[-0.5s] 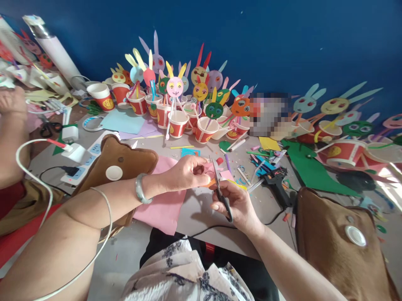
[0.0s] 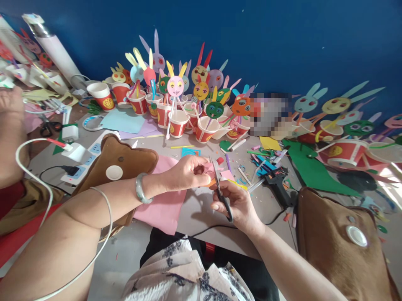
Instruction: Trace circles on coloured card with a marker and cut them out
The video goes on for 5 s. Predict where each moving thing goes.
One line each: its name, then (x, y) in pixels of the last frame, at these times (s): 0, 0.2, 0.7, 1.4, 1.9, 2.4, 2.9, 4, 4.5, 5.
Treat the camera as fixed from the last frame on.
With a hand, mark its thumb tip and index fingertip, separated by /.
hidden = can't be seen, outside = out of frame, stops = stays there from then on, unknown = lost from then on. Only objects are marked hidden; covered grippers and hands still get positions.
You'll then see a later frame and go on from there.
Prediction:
left hand: (210, 179)/(202, 178) (212, 179)/(202, 178) (220, 178)/(206, 179) (216, 178)/(206, 180) (216, 179)/(206, 180) (216, 179)/(207, 181) (214, 178)/(207, 179) (213, 175)/(205, 177) (217, 172)/(205, 176) (215, 176)/(205, 179)

